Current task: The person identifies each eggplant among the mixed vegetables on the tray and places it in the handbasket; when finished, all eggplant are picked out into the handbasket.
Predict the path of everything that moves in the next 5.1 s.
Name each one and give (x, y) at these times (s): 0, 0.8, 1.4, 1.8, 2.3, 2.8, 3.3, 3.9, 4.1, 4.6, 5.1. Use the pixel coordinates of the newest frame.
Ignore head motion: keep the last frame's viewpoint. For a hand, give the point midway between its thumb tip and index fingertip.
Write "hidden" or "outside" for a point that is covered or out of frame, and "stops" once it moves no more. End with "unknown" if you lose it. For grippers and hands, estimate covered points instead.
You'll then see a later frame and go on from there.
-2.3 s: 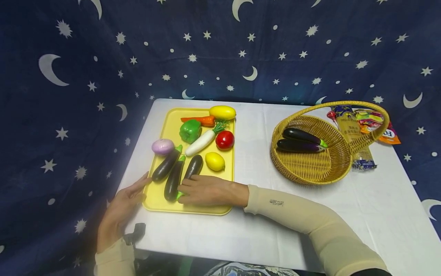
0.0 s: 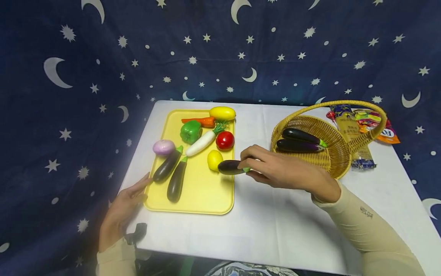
dark purple eggplant: (232, 167) (300, 148) (299, 144) (297, 141) (293, 141) (292, 141) (292, 141) (292, 142) (292, 142) (293, 143) (286, 143)
right hand: (246, 173) (322, 149) (320, 145) (316, 141) (312, 144) (312, 146) (314, 147) (315, 147) (315, 148) (315, 151) (291, 165)

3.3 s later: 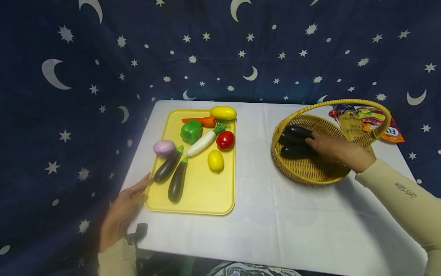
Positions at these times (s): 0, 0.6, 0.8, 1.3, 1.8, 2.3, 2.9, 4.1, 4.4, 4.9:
right hand: (316, 147) (317, 146) (318, 147) (317, 151) (293, 165) (227, 169) (187, 162) (180, 167) (180, 168) (188, 163)

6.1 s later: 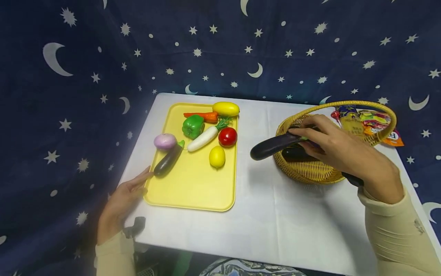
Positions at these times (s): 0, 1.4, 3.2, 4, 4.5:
dark purple eggplant: (276, 145) (310, 161) (313, 166) (340, 169) (340, 169)
right hand: (298, 141) (324, 158) (320, 160) (218, 152) (177, 156)

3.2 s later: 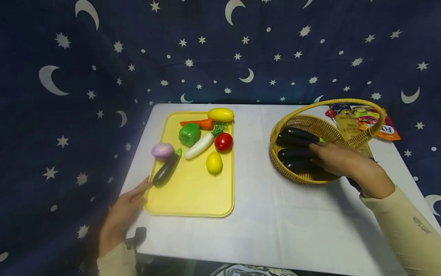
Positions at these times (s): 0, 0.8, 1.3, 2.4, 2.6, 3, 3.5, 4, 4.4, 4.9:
dark purple eggplant: (303, 166) (315, 167) stops
dark purple eggplant: (167, 169) (167, 169) (166, 175) (169, 185) (171, 187) (170, 184) (191, 174) (235, 164) (264, 157) (305, 135)
right hand: (314, 159) (211, 157) (173, 163) (171, 177) (174, 179) (176, 175) (209, 165) (252, 158) (284, 155) (334, 134)

